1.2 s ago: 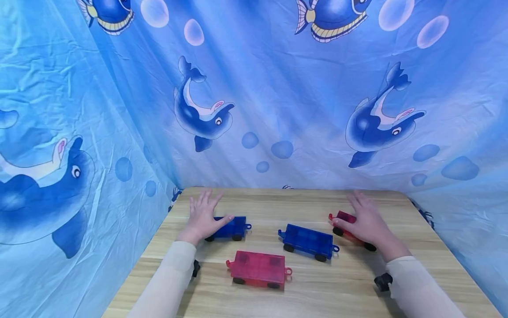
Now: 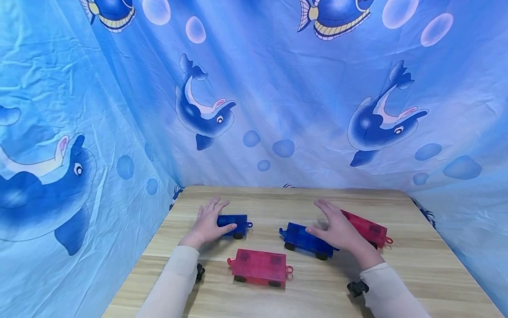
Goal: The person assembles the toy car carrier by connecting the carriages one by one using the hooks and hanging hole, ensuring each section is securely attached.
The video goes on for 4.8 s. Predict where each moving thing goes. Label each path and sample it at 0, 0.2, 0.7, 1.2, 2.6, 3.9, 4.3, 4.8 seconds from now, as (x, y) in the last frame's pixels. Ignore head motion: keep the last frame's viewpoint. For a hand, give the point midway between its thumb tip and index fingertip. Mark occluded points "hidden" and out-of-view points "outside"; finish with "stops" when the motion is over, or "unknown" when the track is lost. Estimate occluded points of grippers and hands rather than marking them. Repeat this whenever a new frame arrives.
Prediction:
blue toy carriage: (228, 224) (228, 224) (228, 224) (227, 225) (223, 229) (211, 233) (213, 235) (215, 236)
red toy carriage: (260, 266) (260, 266) (260, 266) (260, 266) (261, 262) (263, 246) stops
left hand: (227, 215) (228, 216) (230, 221) (229, 222) (222, 231) (207, 233) (211, 236) (212, 237)
right hand: (307, 217) (298, 220) (279, 236) (266, 253) (266, 265) (266, 250) stops

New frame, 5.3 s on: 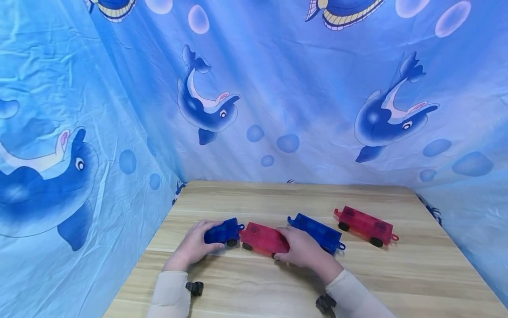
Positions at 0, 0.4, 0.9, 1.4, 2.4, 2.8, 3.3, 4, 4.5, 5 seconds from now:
blue toy carriage: (220, 232) (219, 232) (217, 233) (218, 234) (210, 234) (205, 233) stops
red toy carriage: (268, 240) (267, 240) (267, 240) (266, 241) (260, 239) (256, 235) stops
left hand: (218, 235) (217, 235) (216, 235) (216, 237) (206, 237) (201, 235) (199, 234) (199, 234) (213, 224) (242, 231)
right hand: (270, 245) (270, 245) (270, 245) (270, 246) (266, 243) (263, 239) (262, 238) (283, 231) (306, 234) (316, 241)

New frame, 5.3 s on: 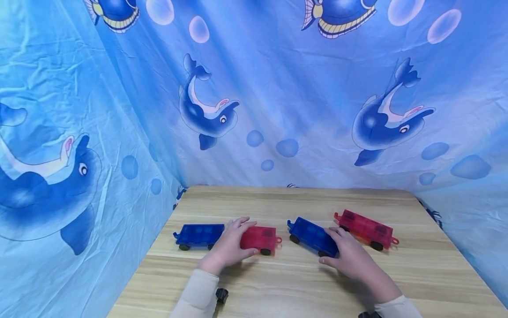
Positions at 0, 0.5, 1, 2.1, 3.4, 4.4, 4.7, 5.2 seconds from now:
red toy carriage: (254, 238) (254, 239) (251, 241) (244, 242) stops
blue toy carriage: (315, 237) (316, 237) (316, 237) (314, 240) (309, 245) (301, 250) stops
left hand: (253, 238) (256, 242) (253, 244) (245, 245) stops
right hand: (319, 245) (322, 246) (323, 247) (322, 249) (316, 252) (310, 257) stops

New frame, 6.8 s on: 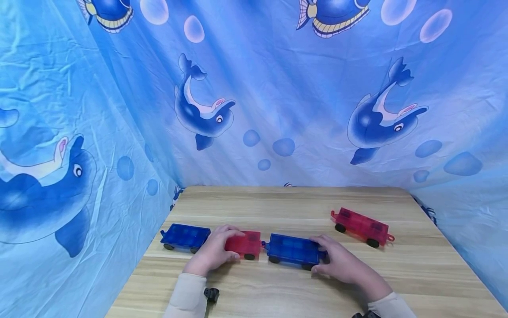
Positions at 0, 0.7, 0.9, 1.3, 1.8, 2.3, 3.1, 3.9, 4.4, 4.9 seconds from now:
red toy carriage: (237, 243) (238, 243) (238, 243) (237, 243) (237, 243) (237, 243) (235, 243) (228, 243) stops
blue toy carriage: (294, 249) (294, 250) (294, 250) (294, 249) (294, 249) (295, 250) (291, 250) (284, 250) stops
red toy carriage: (362, 226) (362, 226) (362, 226) (362, 226) (362, 226) (362, 227) (361, 228) (357, 230) (357, 230) (353, 233)
left hand: (238, 248) (238, 248) (238, 248) (243, 244) (268, 244) (288, 255) (284, 255) (277, 254) stops
right hand: (306, 255) (306, 255) (307, 255) (318, 244) (345, 230) (366, 229) (370, 234) (364, 236) (364, 236) (359, 238)

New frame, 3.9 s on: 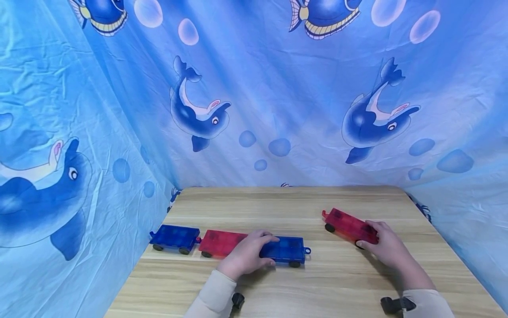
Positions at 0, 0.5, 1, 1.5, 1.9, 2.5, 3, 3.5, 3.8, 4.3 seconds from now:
red toy carriage: (352, 228) (352, 228) (348, 231) (342, 236) (340, 237) (338, 241) stops
right hand: (360, 235) (359, 234) (354, 236) (349, 239) (346, 240) (345, 244) stops

